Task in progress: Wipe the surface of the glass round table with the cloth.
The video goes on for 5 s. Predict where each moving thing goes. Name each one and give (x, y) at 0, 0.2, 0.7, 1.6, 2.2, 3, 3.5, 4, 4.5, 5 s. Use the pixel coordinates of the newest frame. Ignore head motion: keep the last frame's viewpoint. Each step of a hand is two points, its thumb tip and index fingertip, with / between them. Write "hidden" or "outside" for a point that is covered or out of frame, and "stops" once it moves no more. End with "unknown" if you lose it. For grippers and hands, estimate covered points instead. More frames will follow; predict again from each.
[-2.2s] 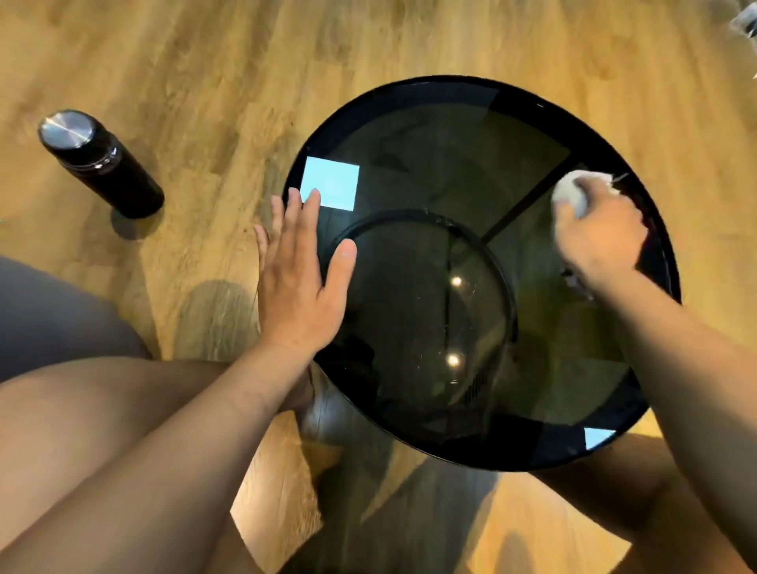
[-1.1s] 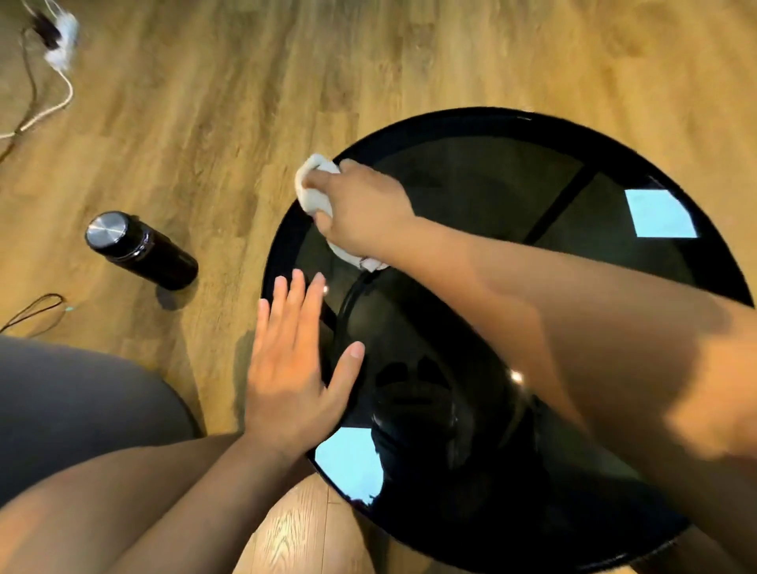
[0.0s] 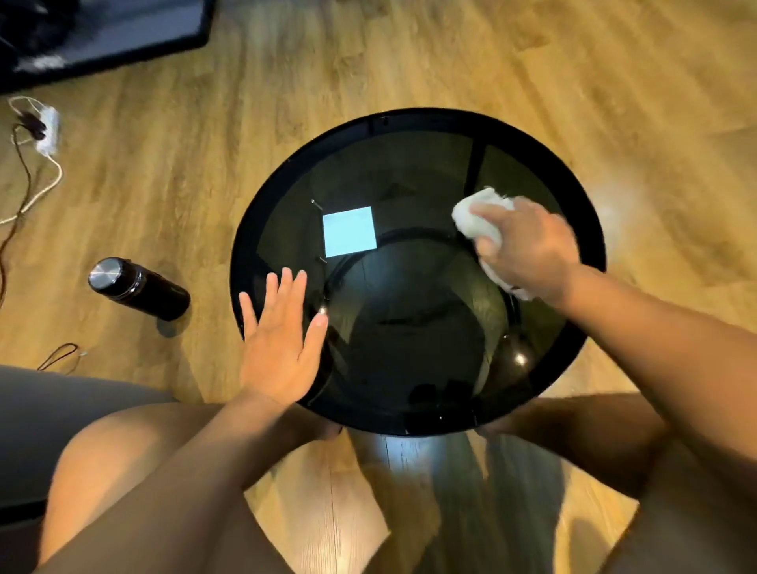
white cloth: (481, 221) (577, 205) (451, 309) (496, 353) (479, 464) (237, 256) (317, 175) (559, 193) (432, 367) (618, 311)
left hand: (318, 314)/(300, 274) (335, 329)/(314, 287) (317, 322)/(297, 287) (351, 353)/(331, 304) (356, 360)/(335, 306) (216, 290)/(209, 261) (310, 289)/(282, 257) (318, 280)/(296, 254) (288, 329)/(257, 295) (391, 352)/(377, 301)
right hand: (500, 231)/(492, 209) (557, 219)/(565, 199) (464, 331)/(451, 293) (528, 377)/(508, 339) (435, 426)/(442, 387) (232, 273)/(233, 265) (310, 135)/(317, 128) (568, 179)/(582, 182) (420, 388)/(432, 355) (607, 280)/(638, 256)

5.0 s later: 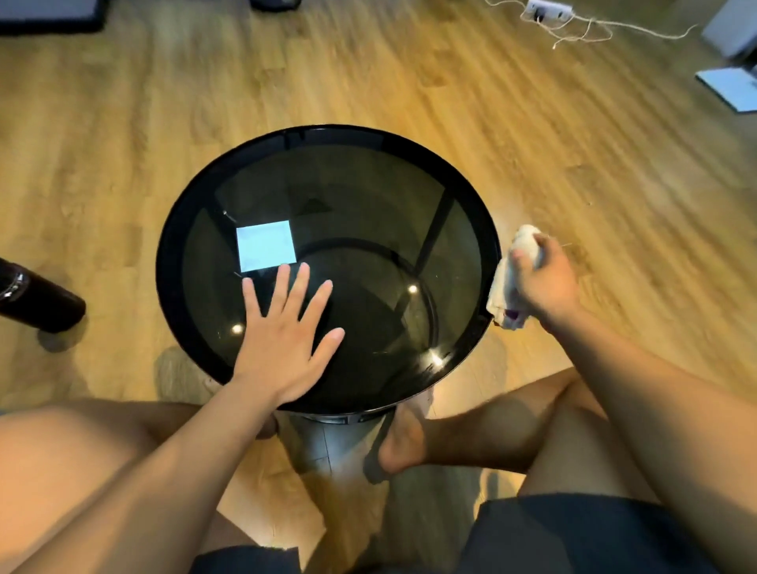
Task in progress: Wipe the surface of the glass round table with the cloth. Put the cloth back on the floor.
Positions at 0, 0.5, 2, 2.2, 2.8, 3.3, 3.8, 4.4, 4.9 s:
white cloth: (512, 279) (491, 316) (359, 436) (388, 409) (395, 371) (313, 387) (396, 373) (347, 388) (371, 381)
left hand: (341, 320)/(323, 279) (362, 315)/(346, 275) (343, 402)/(354, 393) (336, 397)/(350, 393) (309, 405)/(284, 382) (285, 429)/(273, 406) (425, 394)/(425, 381) (308, 381)/(347, 374) (319, 387)/(331, 397)
right hand: (504, 254)/(523, 238) (488, 275)/(505, 276) (365, 434)/(358, 403) (400, 393)/(396, 364) (477, 332)/(510, 321) (346, 417)/(335, 414) (471, 329)/(471, 323) (435, 356)/(433, 364) (458, 337)/(466, 348)

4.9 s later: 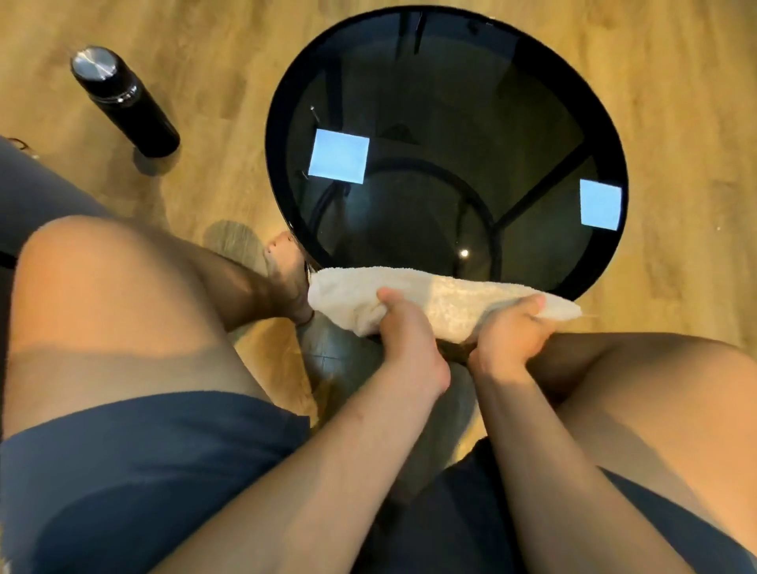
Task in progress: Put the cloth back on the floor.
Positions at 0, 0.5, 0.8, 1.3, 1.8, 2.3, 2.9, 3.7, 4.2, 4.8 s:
white cloth: (435, 303) (365, 265) (343, 222) (331, 142) (330, 100) (344, 86) (311, 125) (492, 14) (600, 80) (628, 173)
left hand: (392, 284)/(392, 302) (314, 205)/(290, 210) (308, 166)/(288, 160) (315, 94)/(307, 89) (341, 55)/(347, 55) (327, 85)/(322, 67) (305, 112)/(296, 117) (467, 7)/(464, 17) (617, 65)/(585, 70) (653, 232)/(649, 222)
right hand: (542, 297)/(539, 313) (406, 314)/(447, 327) (396, 290)/(409, 319) (337, 183)/(344, 181) (322, 111)/(318, 50) (342, 15)/(354, 22) (291, 64)/(315, 79) (539, 17)/(544, 42) (635, 114)/(628, 142) (625, 262)/(613, 281)

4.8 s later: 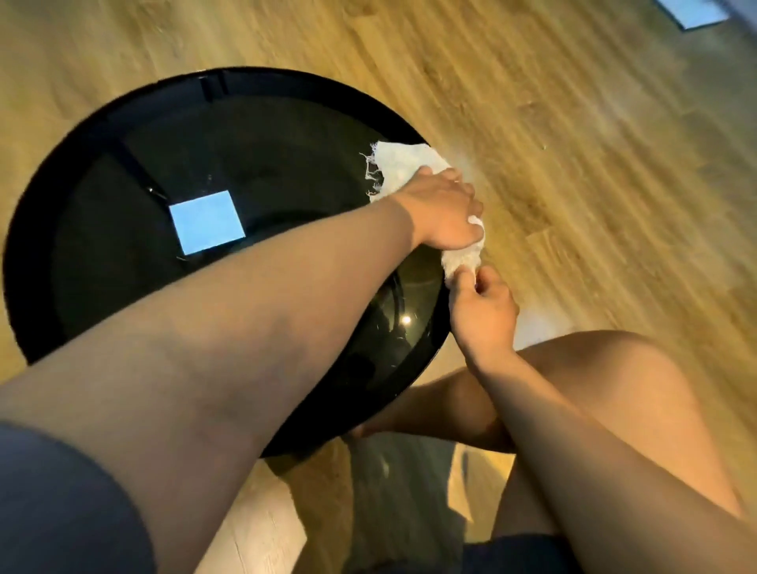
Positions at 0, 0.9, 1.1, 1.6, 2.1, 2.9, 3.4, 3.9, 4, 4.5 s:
white cloth: (423, 183) outside outside (359, 529) (291, 543) (348, 504) (354, 539) (356, 475) (343, 455) (231, 471)
left hand: (475, 227)/(470, 212) outside/(5, 497) outside/(45, 487) outside/(298, 521) outside/(271, 493) (298, 561)/(302, 555) outside/(287, 501) (309, 483)/(293, 459) (306, 462)/(280, 445) (214, 482)/(204, 464)
right hand: (467, 270)/(466, 296) outside (112, 429)/(121, 445) (346, 436)/(361, 430) (351, 489)/(307, 453) outside/(364, 545) (366, 473)/(367, 432) (377, 459)/(385, 431) (374, 435)/(376, 407) (271, 477)/(271, 455)

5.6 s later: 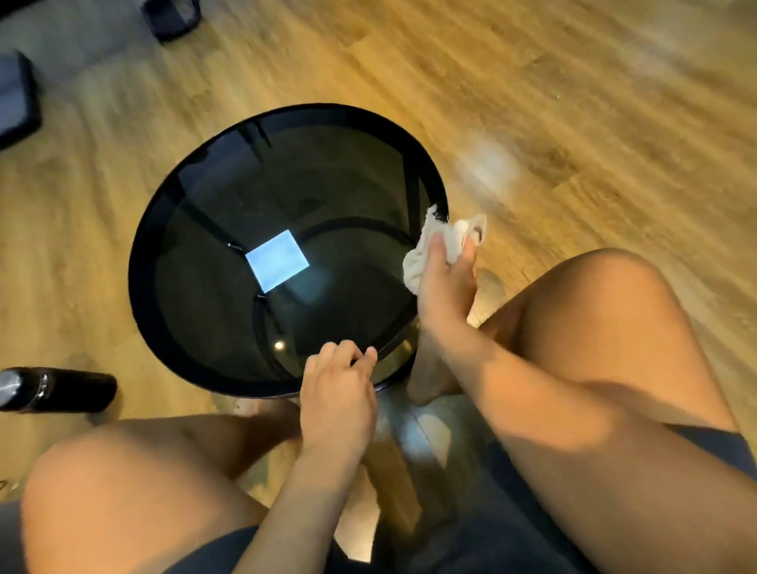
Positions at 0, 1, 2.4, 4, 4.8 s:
white cloth: (435, 249) (404, 314) (128, 346) (413, 162) (267, 406)
left hand: (365, 375)/(373, 353) (368, 386)/(375, 376) (144, 388)/(126, 389) (267, 317)/(238, 297) (183, 376)/(204, 352)
right hand: (435, 237)/(464, 235) (403, 304)/(448, 299) (158, 380)/(169, 361) (405, 144)/(421, 153) (261, 366)/(242, 393)

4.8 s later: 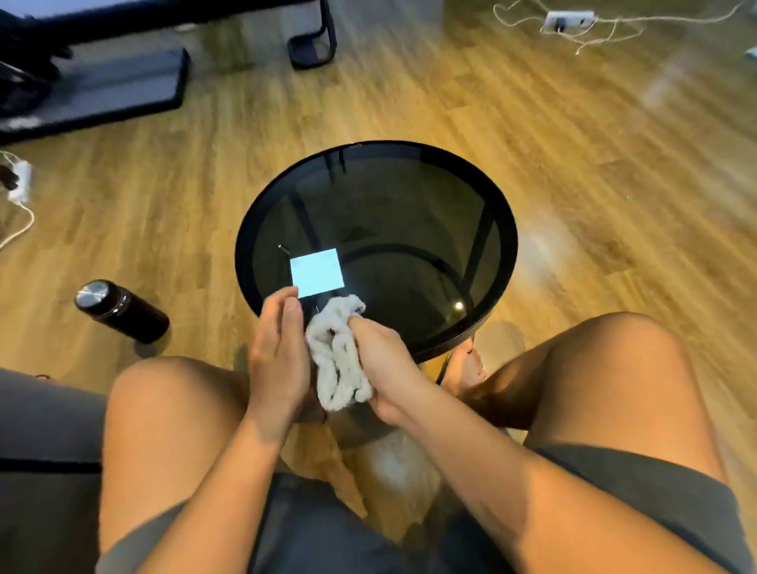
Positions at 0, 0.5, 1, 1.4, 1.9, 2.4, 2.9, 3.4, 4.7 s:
white cloth: (338, 353) (367, 363) (353, 355) (364, 343) (380, 319) (378, 308) (349, 286) (351, 296) (375, 290)
left hand: (293, 303)/(307, 294) (352, 350)/(347, 335) (313, 345)/(316, 334) (328, 339)/(346, 324) (350, 331)/(325, 302) (344, 288)/(354, 277) (300, 216)/(315, 231) (297, 269)/(300, 225) (324, 263)/(310, 279)
right hand: (344, 320)/(324, 336) (400, 313)/(364, 345) (393, 333)/(389, 334) (394, 311)/(379, 319) (416, 313)/(422, 292) (385, 304)/(405, 256) (368, 274)/(368, 257) (402, 245)/(395, 247) (432, 225)/(430, 238)

